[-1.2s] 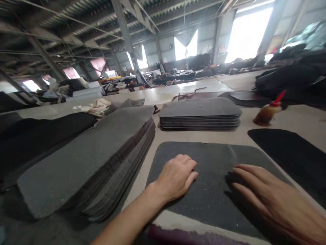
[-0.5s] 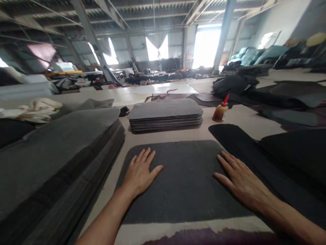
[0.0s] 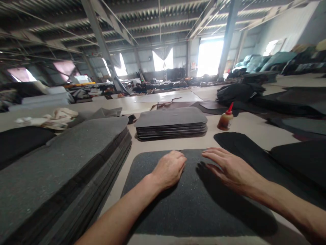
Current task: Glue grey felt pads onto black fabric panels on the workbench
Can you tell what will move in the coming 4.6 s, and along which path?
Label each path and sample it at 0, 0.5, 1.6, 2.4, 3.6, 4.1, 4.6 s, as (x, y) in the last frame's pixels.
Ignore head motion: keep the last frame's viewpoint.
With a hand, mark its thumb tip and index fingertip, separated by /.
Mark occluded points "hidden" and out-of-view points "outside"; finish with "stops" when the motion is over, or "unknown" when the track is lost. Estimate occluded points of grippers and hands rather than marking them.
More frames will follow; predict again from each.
grey felt pad with black backing: (191, 187) (191, 187) (191, 187) (191, 187) (191, 187) (188, 150) (184, 109)
left hand: (185, 166)/(186, 164) (193, 170)/(191, 159) (194, 168)/(190, 161) (194, 168)/(185, 153) (141, 242)/(151, 215) unknown
right hand: (209, 163)/(201, 158) (187, 151)/(183, 150) (182, 149)/(183, 152) (189, 149)/(186, 146) (237, 238)/(219, 215) unknown

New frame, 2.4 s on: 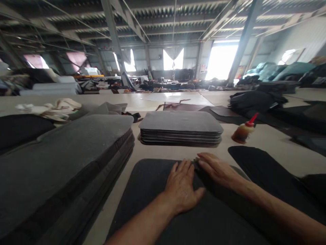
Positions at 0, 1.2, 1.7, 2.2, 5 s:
grey felt pad with black backing: (183, 201) (183, 201) (192, 161) (201, 117) (179, 119)
left hand: (206, 189)/(195, 166) outside unknown
right hand: (200, 163)/(196, 157) outside unknown

